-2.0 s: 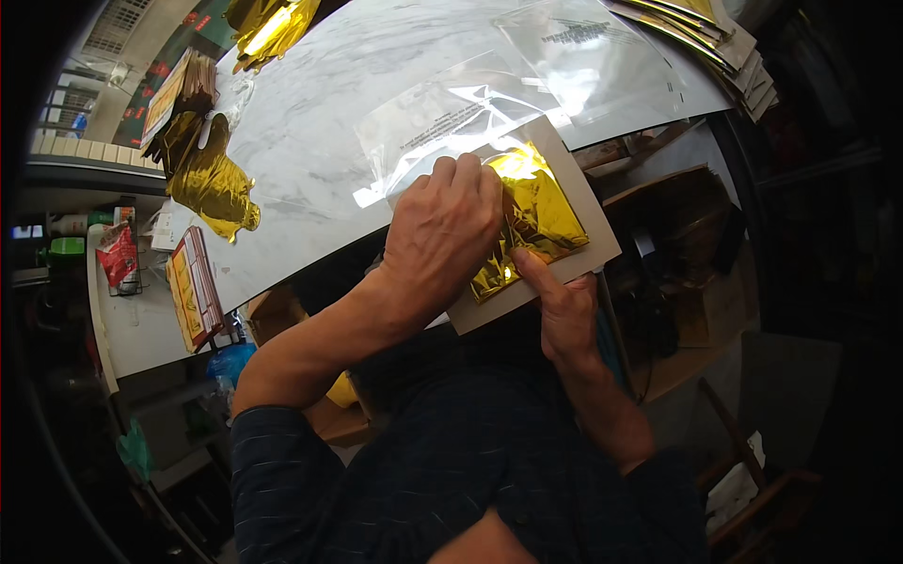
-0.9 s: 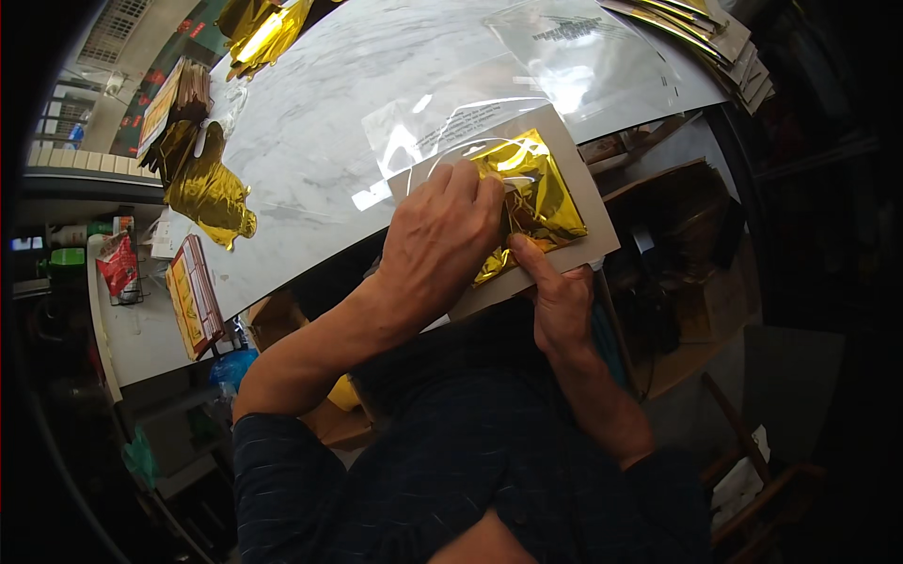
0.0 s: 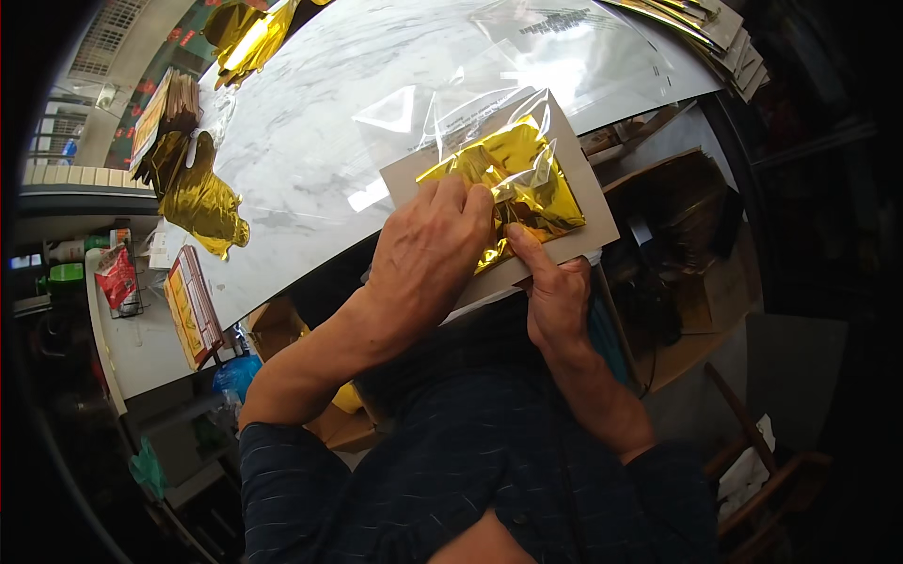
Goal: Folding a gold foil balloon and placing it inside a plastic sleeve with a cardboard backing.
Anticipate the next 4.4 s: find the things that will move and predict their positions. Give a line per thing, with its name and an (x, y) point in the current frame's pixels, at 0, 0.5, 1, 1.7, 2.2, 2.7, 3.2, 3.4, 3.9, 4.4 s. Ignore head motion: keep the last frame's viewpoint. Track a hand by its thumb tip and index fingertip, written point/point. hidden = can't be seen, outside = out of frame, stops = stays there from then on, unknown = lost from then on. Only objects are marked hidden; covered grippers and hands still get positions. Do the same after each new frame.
cardboard backing with folded gold foil balloon: (505, 196) (490, 203) (464, 214) (427, 229) (407, 229) (427, 232) (412, 227) (413, 228) (424, 225) (430, 226)
clear plastic sleeve with printed warning: (473, 152) (458, 153) (434, 166) (406, 204) (389, 206) (411, 208) (396, 210) (397, 212) (410, 208) (416, 210)
left hand: (472, 223)/(468, 211) (495, 213)/(499, 193) (461, 230)/(474, 198) (451, 299)/(474, 286) (423, 283)/(443, 272) (437, 288)/(457, 276) (425, 284)/(447, 272) (428, 283)/(450, 271) (431, 299)/(452, 283) (408, 327)/(396, 284)
right hand: (514, 234)/(521, 210) (501, 240)/(505, 217) (501, 259)/(497, 233) (489, 260)/(474, 242) (490, 294)/(467, 291) (517, 278)/(484, 262) (500, 317)/(456, 291) (501, 321)/(462, 301) (499, 297)/(463, 283) (468, 306)/(464, 290)

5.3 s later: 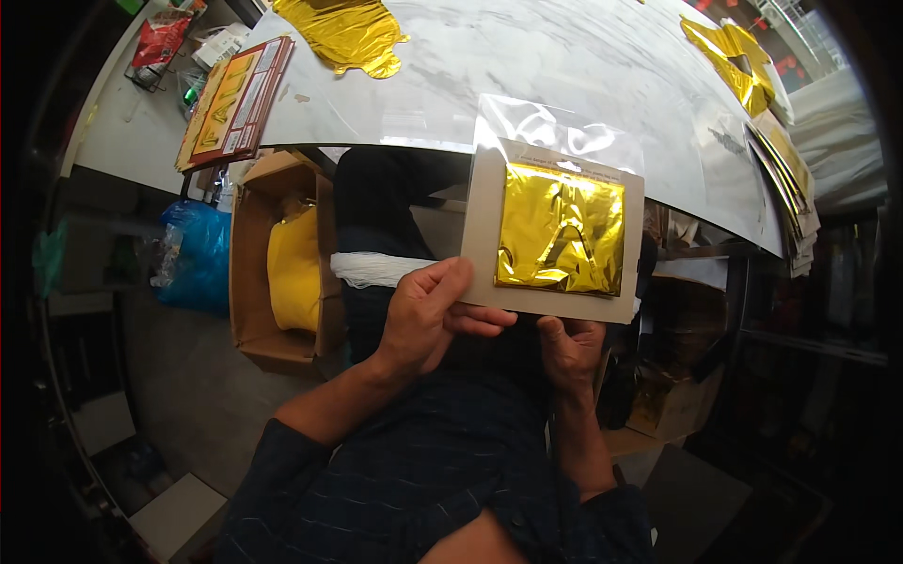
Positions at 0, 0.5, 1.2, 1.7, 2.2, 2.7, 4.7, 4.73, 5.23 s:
cardboard backing with folded gold foil balloon: (559, 230) (551, 245) (556, 251) (546, 257) (544, 255) (540, 270) (570, 178) (570, 178) (575, 166)
clear plastic sleeve with printed warning: (557, 209) (548, 228) (553, 236) (542, 240) (540, 243) (532, 250) (566, 171) (565, 172) (569, 161)
left hand: (462, 262)/(491, 266) (468, 249)/(484, 273) (476, 264)/(480, 292) (470, 265)/(472, 295) (468, 270)/(472, 298) (468, 167)/(490, 178) (551, 78)/(545, 92) (553, 76)/(549, 90) (566, 75)/(564, 90)
right hand: (542, 318)/(540, 301) (536, 321)/(528, 309) (551, 329)/(542, 296) (508, 338)/(504, 312) (509, 330)/(504, 315) (510, 351)/(509, 338) (563, 261)/(553, 247) (563, 260)/(553, 247) (599, 245)/(574, 238)

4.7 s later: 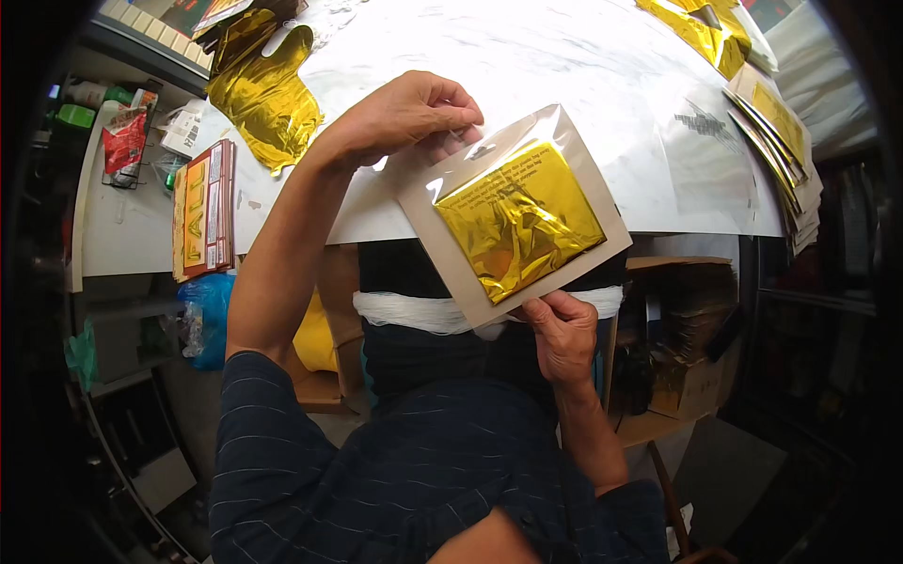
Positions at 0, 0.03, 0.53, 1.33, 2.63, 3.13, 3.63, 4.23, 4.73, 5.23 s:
cardboard backing with folded gold foil balloon: (518, 219) (517, 219) (519, 207) (533, 217) (510, 230) (513, 225) (529, 210) (527, 209) (531, 205) (532, 200)
clear plastic sleeve with printed warning: (512, 213) (512, 213) (512, 203) (526, 210) (506, 225) (510, 222) (527, 208) (525, 206) (528, 204) (529, 198)
left hand: (474, 117)/(475, 129) (476, 113)/(479, 126) (489, 109)/(496, 121) (521, 111)/(515, 126) (528, 88)/(533, 102) (516, 107)/(526, 108) (506, 101)/(519, 110) (500, 112)/(510, 118) (508, 113)/(512, 121) (499, 114)/(507, 117)
right hand: (526, 302)/(517, 287) (526, 301)/(517, 286) (558, 282)/(534, 278) (586, 278)/(556, 277) (581, 283)/(551, 282) (575, 284)/(560, 275) (564, 287)/(560, 273) (566, 283)/(565, 271) stops

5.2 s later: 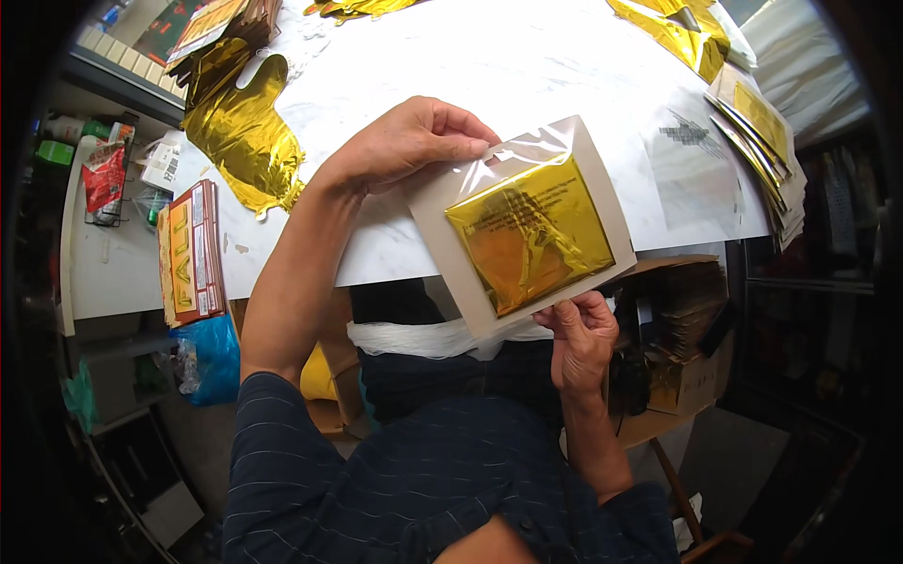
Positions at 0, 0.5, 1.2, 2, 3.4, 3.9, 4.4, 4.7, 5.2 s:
cardboard backing with folded gold foil balloon: (528, 230) (515, 237) (505, 242) (503, 247) (508, 231) (488, 166) (492, 144) (491, 157) (491, 157)
clear plastic sleeve with printed warning: (525, 228) (514, 232) (503, 239) (501, 244) (507, 229) (488, 168) (492, 146) (491, 158) (491, 158)
left hand: (491, 147)/(497, 146) (487, 148)/(482, 155) (481, 151)/(497, 154) (481, 158)/(500, 152) (467, 142)/(467, 151) (433, 104)/(439, 95) (544, 200)/(565, 153) (551, 205)/(570, 154) (538, 171)/(544, 137)
right hand: (562, 303)/(567, 300) (538, 308)/(536, 291) (528, 312)/(530, 300) (526, 315)/(530, 308) (529, 293)/(561, 300) (554, 279)/(566, 277) (685, 138)/(685, 128) (669, 83)/(668, 85) (649, 51)/(653, 58)

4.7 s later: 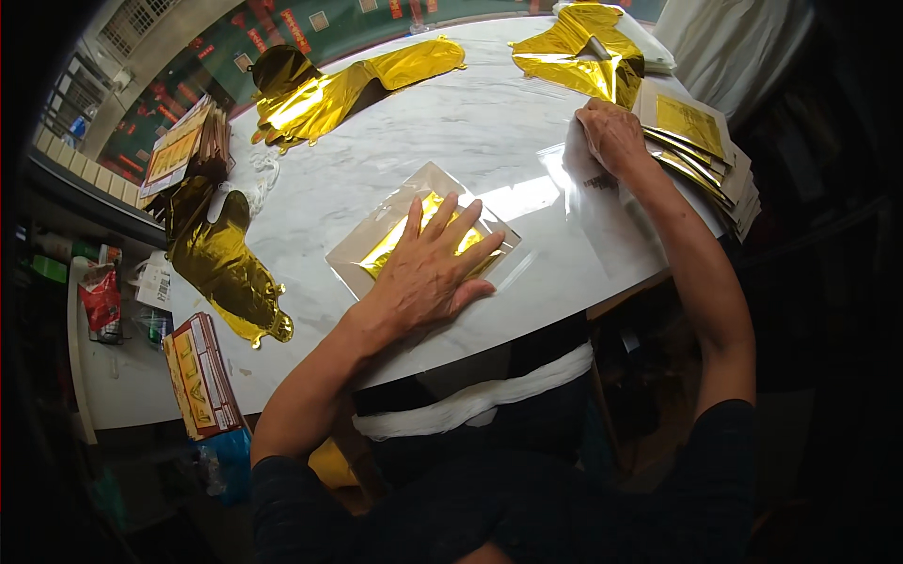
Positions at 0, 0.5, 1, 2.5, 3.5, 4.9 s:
cardboard backing with folded gold foil balloon: (427, 244) (427, 244) (427, 244) (427, 244) (427, 244) (437, 273)
clear plastic sleeve with printed warning: (427, 245) (427, 245) (427, 245) (427, 245) (427, 245) (437, 276)
left hand: (492, 287)/(500, 235) (472, 261)/(470, 229) (444, 240)/(452, 216) (475, 265)/(495, 233) unknown
right hand: (588, 123)/(588, 124) (563, 98)/(569, 102) (573, 108)/(571, 99) (568, 298)/(553, 302) (536, 289)/(546, 281) (561, 339)/(558, 331)

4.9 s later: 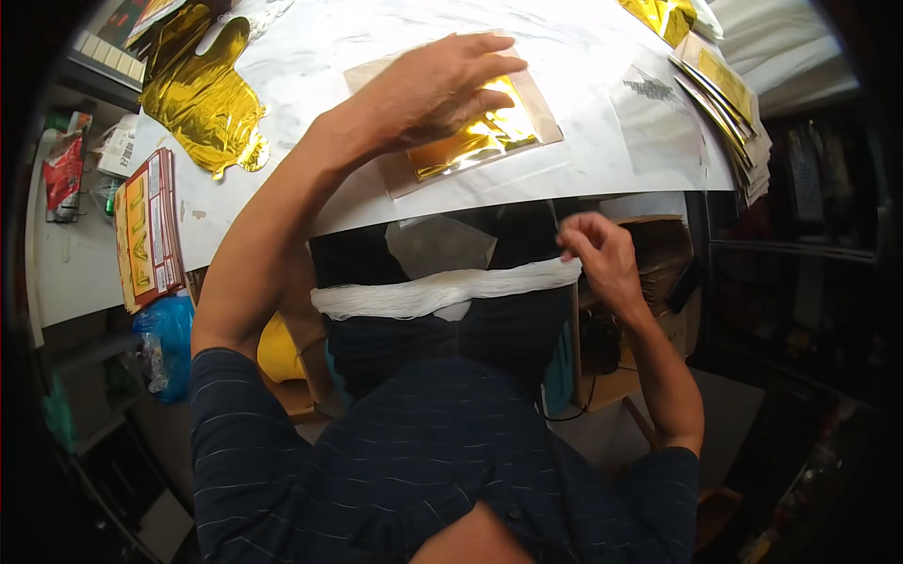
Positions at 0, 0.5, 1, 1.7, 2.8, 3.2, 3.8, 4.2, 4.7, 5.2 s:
cardboard backing with folded gold foil balloon: (459, 120) (456, 137) (457, 145) (466, 138) (472, 128) (485, 123) (535, 90) (551, 126) (735, 107) (723, 85)
clear plastic sleeve with printed warning: (459, 123) (456, 138) (457, 145) (466, 138) (472, 128) (485, 120) (536, 89) (552, 123) (735, 107) (723, 85)
left hand: (501, 100)/(522, 65) (408, 240)/(439, 193) (391, 225)/(402, 215) (390, 191)/(383, 165) (493, 242)/(499, 149) (504, 248)/(468, 117) (432, 56)/(407, 11) (482, 86)/(472, 44) (489, 113)/(484, 76) (512, 136)/(510, 87)
right hand: (565, 236)/(561, 228) (568, 243)/(574, 228) (546, 203)/(544, 188) (556, 184)/(574, 186) (510, 51)/(531, 59) (553, 46)/(563, 44) (647, 95)/(680, 84) (661, 104)/(649, 104) (772, 99)/(770, 104) (745, 48)/(754, 44)

